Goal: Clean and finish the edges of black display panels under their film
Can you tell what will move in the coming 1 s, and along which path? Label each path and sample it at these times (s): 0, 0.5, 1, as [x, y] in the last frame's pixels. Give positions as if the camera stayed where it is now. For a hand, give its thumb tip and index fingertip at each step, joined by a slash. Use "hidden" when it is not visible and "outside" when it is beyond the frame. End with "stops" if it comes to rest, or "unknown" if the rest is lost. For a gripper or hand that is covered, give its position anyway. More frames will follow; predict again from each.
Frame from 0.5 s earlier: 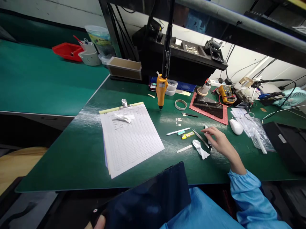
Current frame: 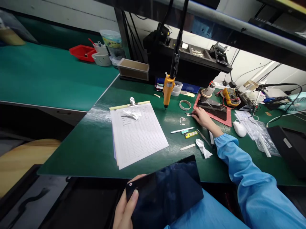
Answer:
black display panel with film: [165, 193] [175, 179] [177, 183]
thin black-handled tool: [192, 115] [186, 142] [156, 175]
left hand: [135, 181]/[143, 175] [145, 175]/[153, 160] [153, 184]/[156, 164]
right hand: [186, 114]/[187, 110] [186, 135]/[184, 139] [155, 176]/[169, 176]

